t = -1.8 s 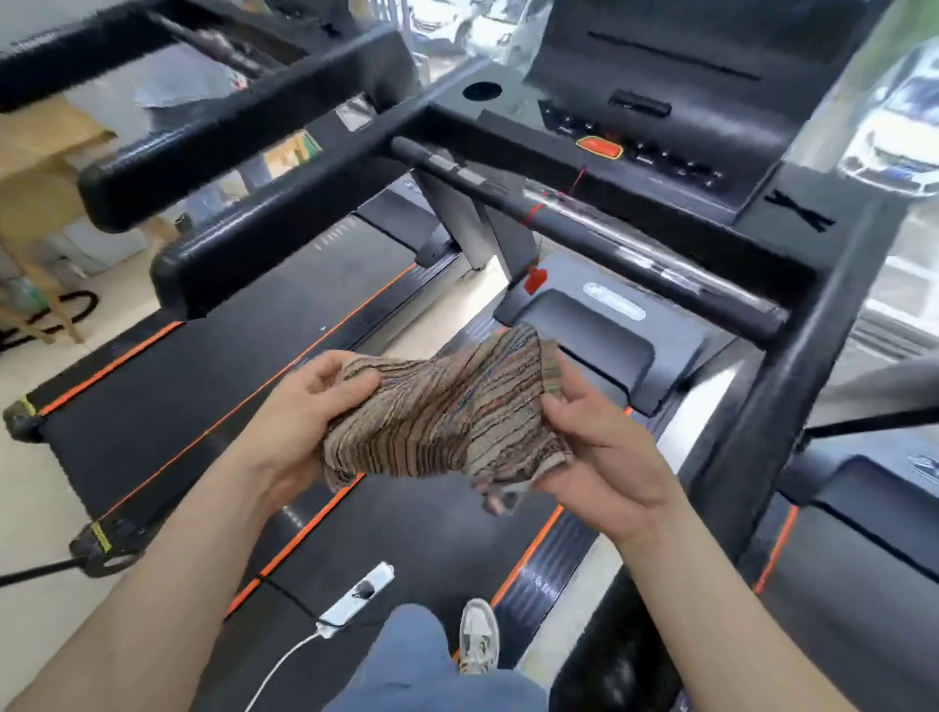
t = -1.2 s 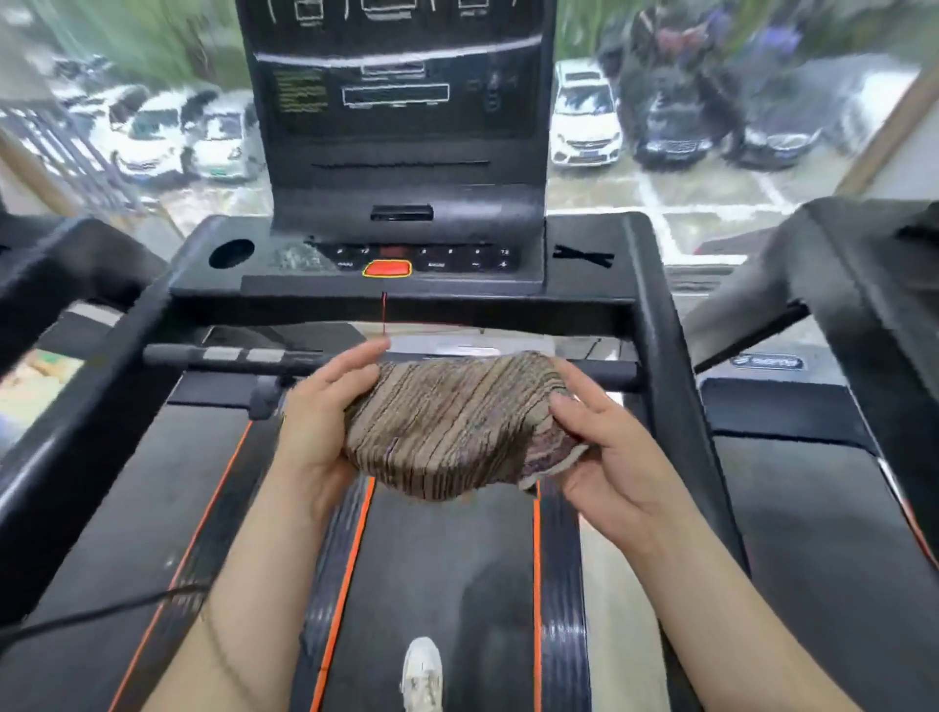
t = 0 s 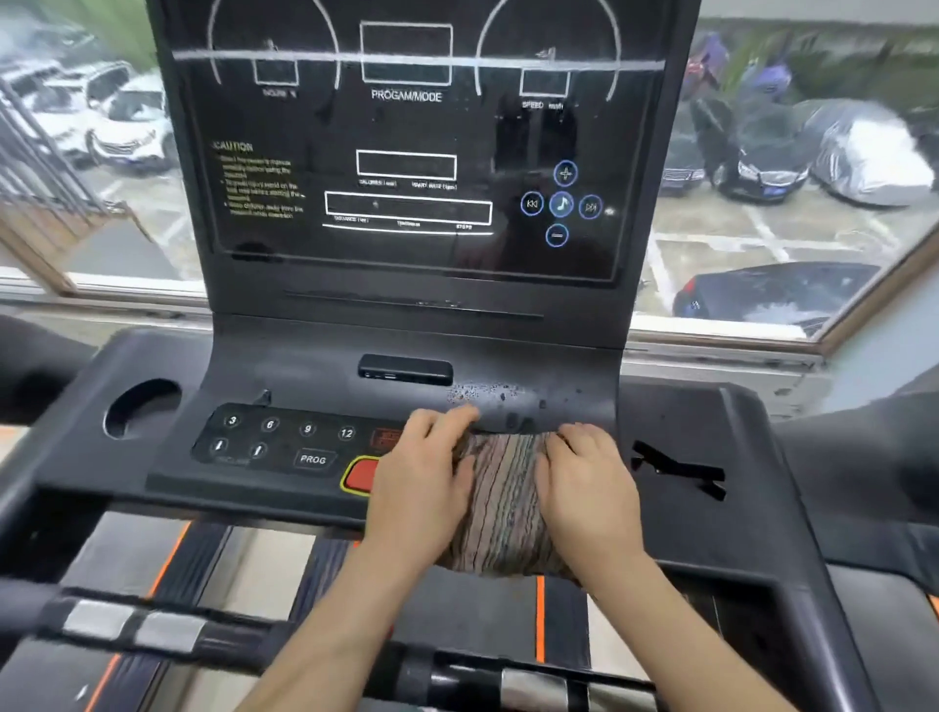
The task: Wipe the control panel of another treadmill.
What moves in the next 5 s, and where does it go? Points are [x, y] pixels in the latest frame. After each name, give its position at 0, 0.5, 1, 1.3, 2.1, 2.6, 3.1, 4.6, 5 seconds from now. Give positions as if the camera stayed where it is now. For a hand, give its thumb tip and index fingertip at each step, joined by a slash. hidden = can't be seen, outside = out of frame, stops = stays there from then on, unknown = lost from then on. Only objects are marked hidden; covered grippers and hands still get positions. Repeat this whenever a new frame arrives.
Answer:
striped brown cleaning cloth: [503, 502] [534, 475] [525, 474] [508, 489] [538, 470] [508, 469] [314, 458] [318, 456] [334, 473]
left hand: [466, 465]/[474, 422] [499, 422]/[497, 414] [474, 422]/[463, 425] [444, 470]/[447, 428] [490, 463]/[482, 434] [424, 492]/[438, 472] [205, 479]/[230, 456] [203, 399]/[196, 391] [202, 395]/[196, 392]
right hand: [550, 460]/[549, 458] [564, 409]/[564, 405] [555, 411]/[551, 401] [551, 420]/[536, 414] [582, 422]/[568, 410] [435, 461]/[457, 425] [240, 465]/[257, 408] [272, 440]/[297, 394] [300, 463]/[307, 424]

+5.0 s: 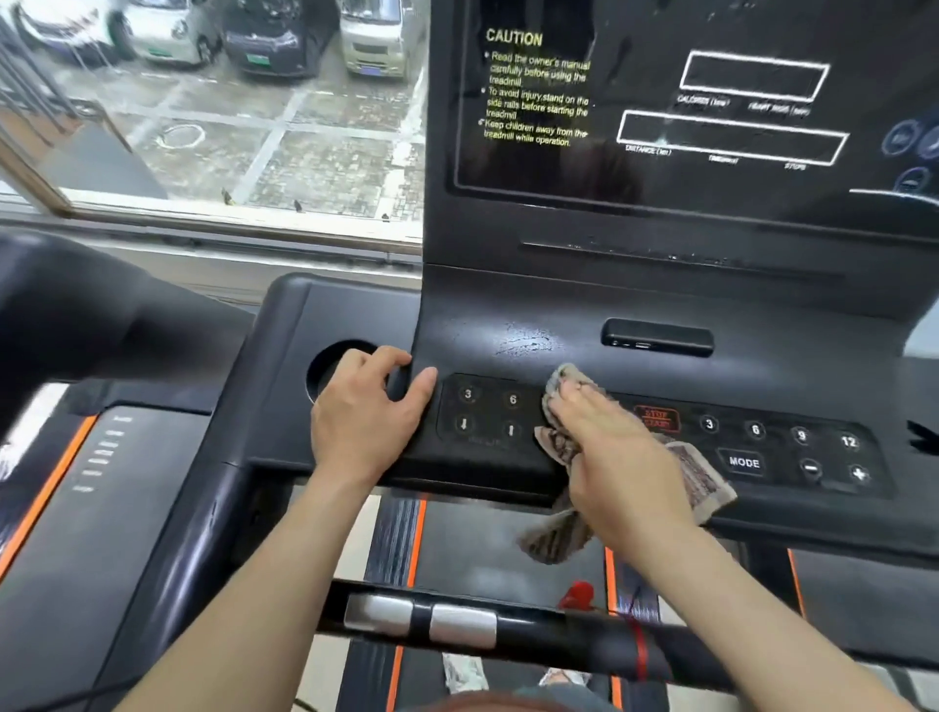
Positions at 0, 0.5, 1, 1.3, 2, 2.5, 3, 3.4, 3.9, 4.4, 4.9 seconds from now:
striped brown cleaning cloth: [616, 462] [645, 472] [654, 466] [600, 456] [842, 488] [811, 485] [792, 482] [803, 477] [819, 484] [894, 495] [928, 515]
left hand: [430, 366]/[409, 360] [429, 366]/[409, 363] [422, 375]/[403, 361] [446, 393]/[400, 362] [693, 486]/[673, 458] [658, 470]/[645, 464] [656, 482]/[648, 473] [633, 487]/[641, 475] [654, 484]/[651, 479] [702, 470]/[693, 447] [781, 483]/[772, 448]
right hand: [577, 451]/[551, 401] [589, 474]/[579, 420] [595, 457]/[605, 405] [514, 460]/[523, 401] [775, 478]/[744, 427] [741, 481]/[689, 435] [733, 491]/[677, 466] [759, 483]/[703, 444] [757, 458]/[706, 424] [837, 451]/[783, 413] [874, 504]/[814, 477]

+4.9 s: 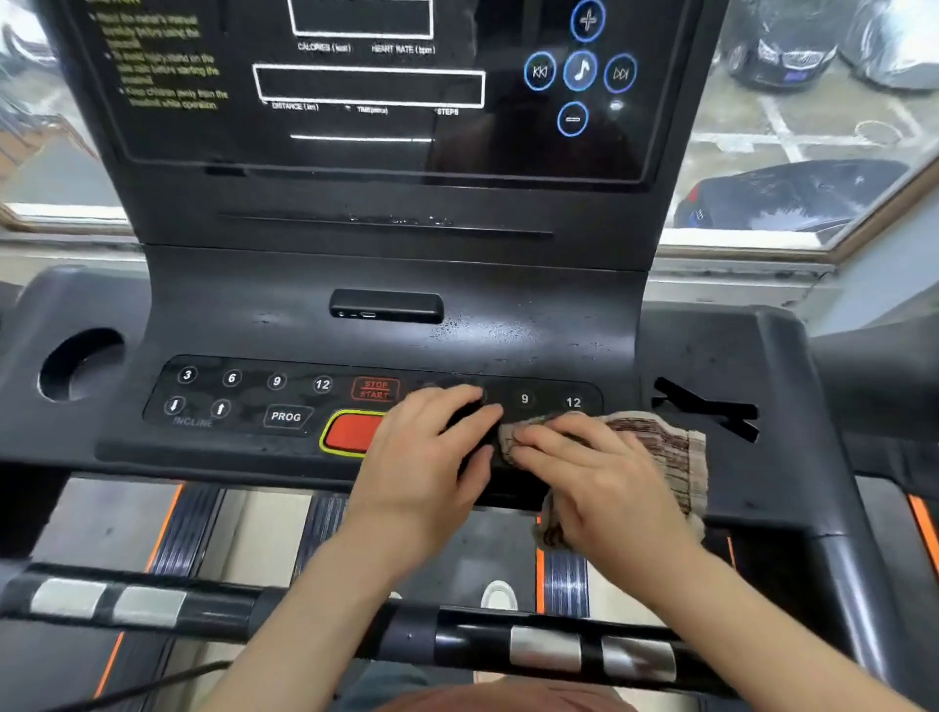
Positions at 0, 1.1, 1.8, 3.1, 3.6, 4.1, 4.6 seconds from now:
striped brown cleaning cloth: [616, 473] [653, 454] [576, 360] [560, 233] [557, 393] [472, 347] [457, 331]
left hand: [483, 447]/[492, 412] [599, 466]/[574, 409] [471, 298]/[492, 274] [431, 228]/[425, 275] [459, 366]/[459, 357] [433, 408]/[436, 403] [432, 389]/[441, 363]
right hand: [564, 464]/[523, 440] [629, 380]/[635, 316] [700, 301]/[731, 236] [700, 289]/[727, 274] [647, 365]/[681, 330] [468, 393]/[464, 321] [451, 350]/[434, 311]

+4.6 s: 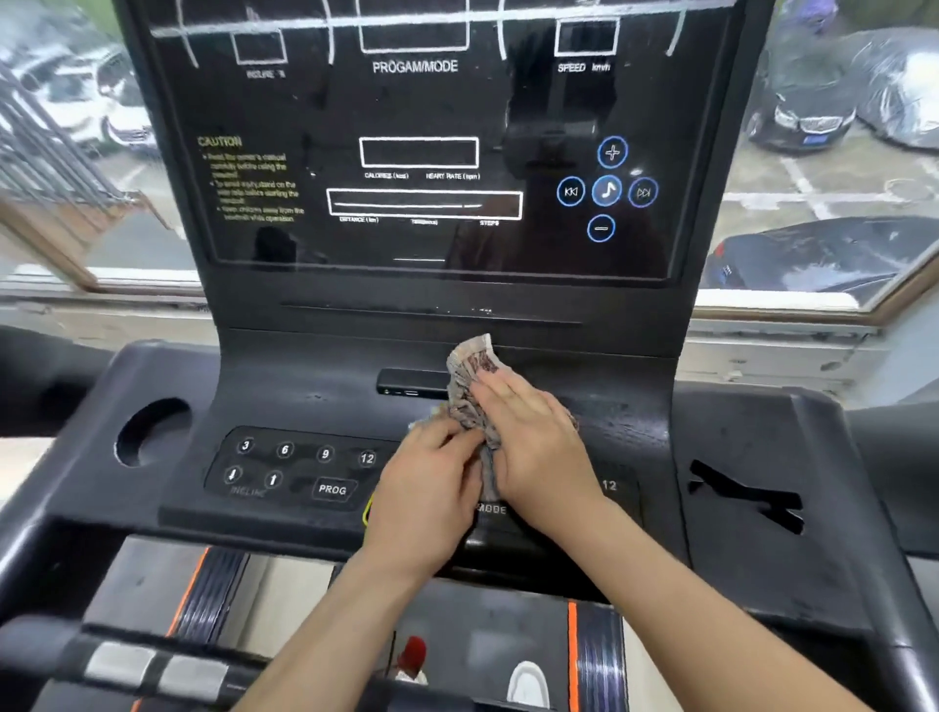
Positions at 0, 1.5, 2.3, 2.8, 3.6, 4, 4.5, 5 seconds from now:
striped brown cleaning cloth: [491, 411] [346, 316] [530, 324] [547, 299] [335, 302] [305, 293] [286, 356] [291, 382]
left hand: [468, 467]/[476, 442] [319, 349]/[324, 330] [507, 349]/[509, 327] [468, 324]/[466, 312] [273, 313]/[277, 330] [232, 299]/[220, 275] [221, 348]/[221, 311] [209, 356]/[214, 321]
right hand: [487, 431]/[470, 391] [347, 326]/[350, 313] [558, 331]/[527, 304] [511, 314]/[512, 300] [337, 317]/[328, 294] [290, 301]/[275, 289] [249, 382]/[259, 369] [230, 401]/[237, 389]

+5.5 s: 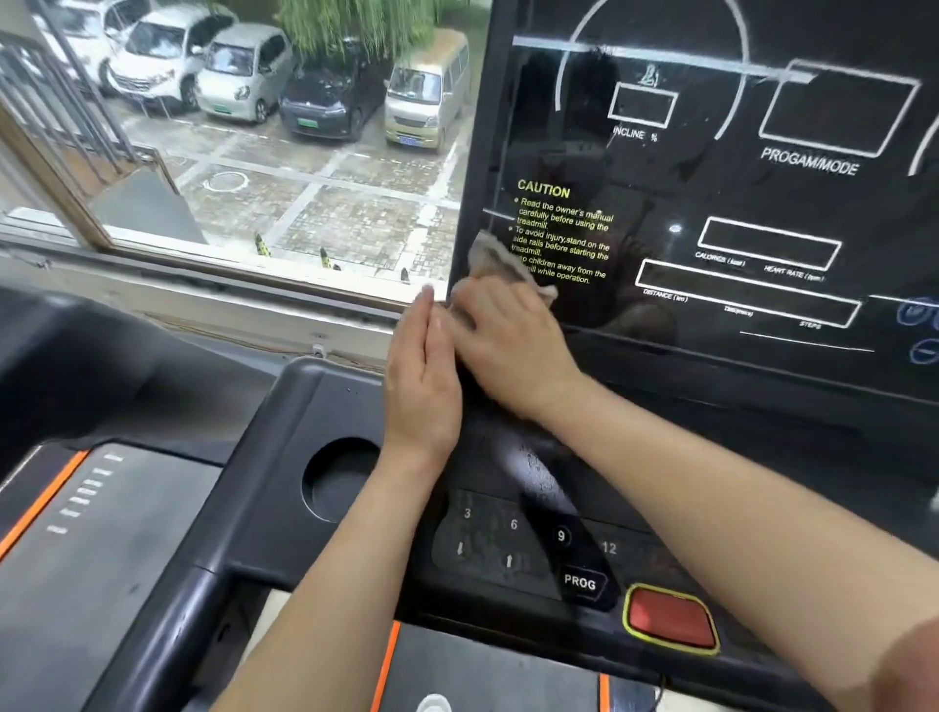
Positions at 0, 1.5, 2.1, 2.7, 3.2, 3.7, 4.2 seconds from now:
striped brown cleaning cloth: [499, 286] outside outside outside outside outside outside
left hand: [439, 306]/[430, 273] [476, 182]/[461, 170] [481, 174]/[464, 161] [481, 167]/[471, 170] outside outside outside
right hand: [461, 292]/[460, 301] [566, 77]/outside outside outside outside outside [707, 22]/outside

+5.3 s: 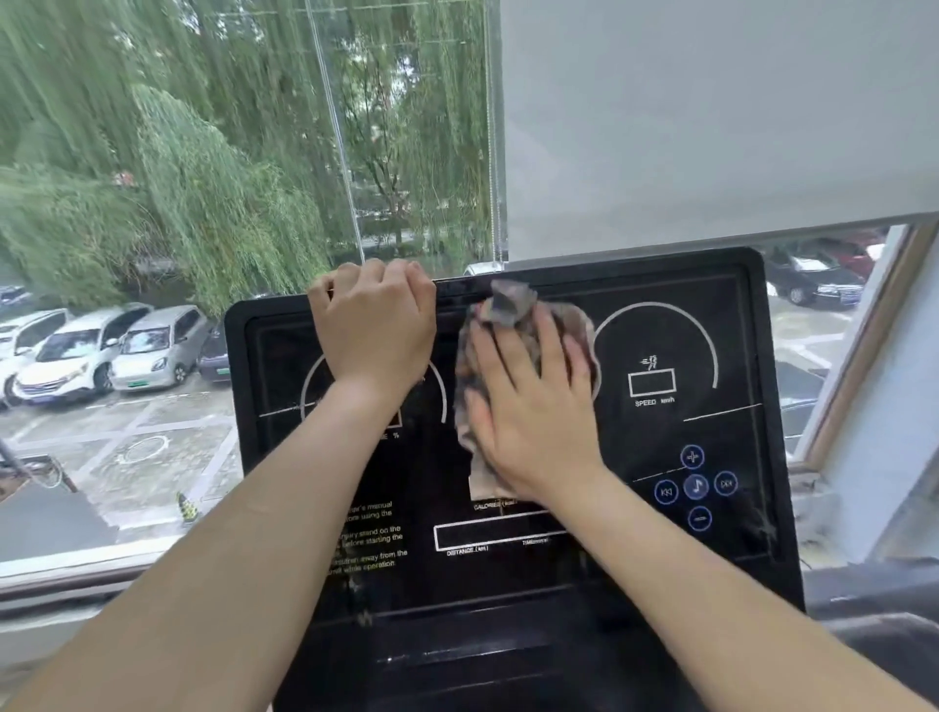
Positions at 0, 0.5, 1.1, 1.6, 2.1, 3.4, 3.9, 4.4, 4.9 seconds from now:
striped brown cleaning cloth: [522, 374] [524, 319] [573, 302] [682, 303] [749, 471] [736, 327] [770, 636] [768, 533] [752, 698]
left hand: [406, 265]/[397, 287] [418, 251]/[413, 310] [499, 214]/[469, 278] [585, 228]/[552, 278] [581, 236]/[560, 289] [709, 369]/[721, 321] [752, 673]/[750, 640] [722, 608]/[749, 576] outside
right hand: [474, 377]/[485, 321] [479, 353]/[476, 308] [573, 242]/[601, 284] [681, 226]/[685, 263] [737, 428]/[764, 382] [725, 327]/[761, 296] [764, 635]/[790, 608] [766, 556]/[782, 521] outside/[697, 671]

